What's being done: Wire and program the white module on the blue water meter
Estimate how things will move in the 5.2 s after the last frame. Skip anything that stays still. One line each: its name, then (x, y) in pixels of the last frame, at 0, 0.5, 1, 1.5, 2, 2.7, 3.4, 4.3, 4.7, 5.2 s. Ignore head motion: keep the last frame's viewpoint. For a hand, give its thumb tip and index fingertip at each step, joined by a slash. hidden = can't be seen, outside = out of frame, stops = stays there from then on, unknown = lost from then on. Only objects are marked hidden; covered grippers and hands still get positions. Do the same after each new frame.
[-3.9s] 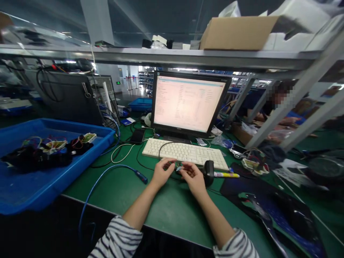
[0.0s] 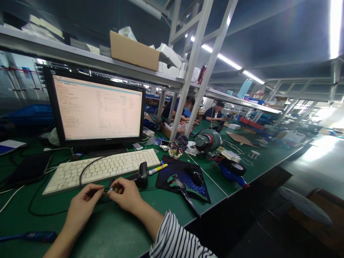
left hand: (105, 191)/(102, 190) (104, 191)/(103, 189) (102, 187)/(104, 189) (103, 188)/(103, 192) (104, 189)/(104, 193) (106, 192)/(106, 196) (107, 192)/(105, 193) (106, 189)/(107, 182) (108, 191)/(107, 183) (106, 191)/(107, 186)
right hand: (108, 196)/(109, 191) (109, 193)/(110, 190) (109, 188)/(110, 187) (108, 189)/(117, 184) (109, 188)/(115, 185) (108, 190)/(111, 185) (107, 192)/(107, 186) (108, 190)/(109, 186) (108, 191)/(110, 187) (107, 192)/(108, 190)

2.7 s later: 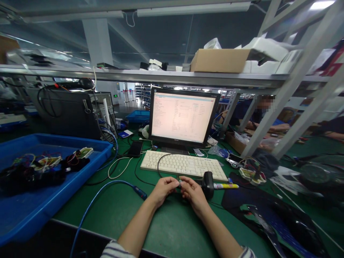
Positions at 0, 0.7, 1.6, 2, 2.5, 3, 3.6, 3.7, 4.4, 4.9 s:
left hand: (181, 183)/(178, 186) (180, 184)/(178, 184) (179, 181)/(177, 175) (179, 183)/(177, 176) (178, 182)/(178, 178) (177, 184)/(177, 177) (177, 183)/(175, 177) (177, 183)/(175, 177) (179, 182)/(174, 175) (180, 184)/(176, 178)

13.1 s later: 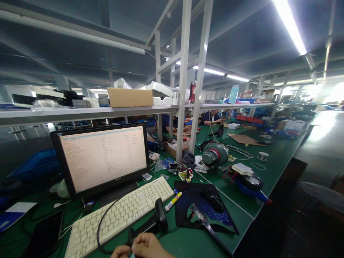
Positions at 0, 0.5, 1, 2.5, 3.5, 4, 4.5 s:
small silver and teal ring: (132, 254) (132, 246) (131, 251) (132, 246) (128, 249) (132, 244) (136, 239)
right hand: (134, 250)/(134, 247) (133, 247)/(129, 240) (134, 244)/outside (136, 239)/(134, 254) (138, 253)/(127, 242) (139, 245)/(130, 240) (139, 234)/(137, 243)

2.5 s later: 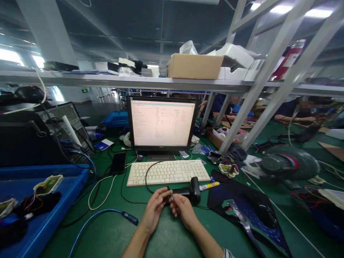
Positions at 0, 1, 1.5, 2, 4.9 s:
blue cable with programming probe: (102, 211) (102, 211) (102, 211) (102, 211) (77, 236)
left hand: (162, 197)/(166, 190) (170, 202)/(166, 194) (168, 201)/(169, 191) (168, 205)/(170, 190) (135, 220)/(137, 216)
right hand: (174, 194)/(170, 202) (173, 203)/(167, 192) (175, 199)/(169, 192) (177, 192)/(173, 197) unknown

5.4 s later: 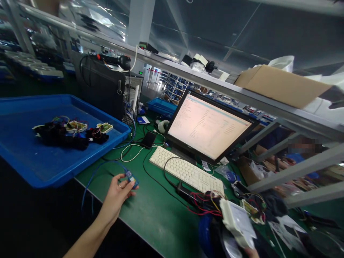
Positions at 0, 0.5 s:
blue cable with programming probe: (103, 162) (101, 144)
blue water meter with white module: (227, 233) (166, 200)
left hand: (136, 180)/(127, 176) (126, 176)/(117, 158)
right hand: (217, 218)/(212, 210) (171, 199)/(168, 194)

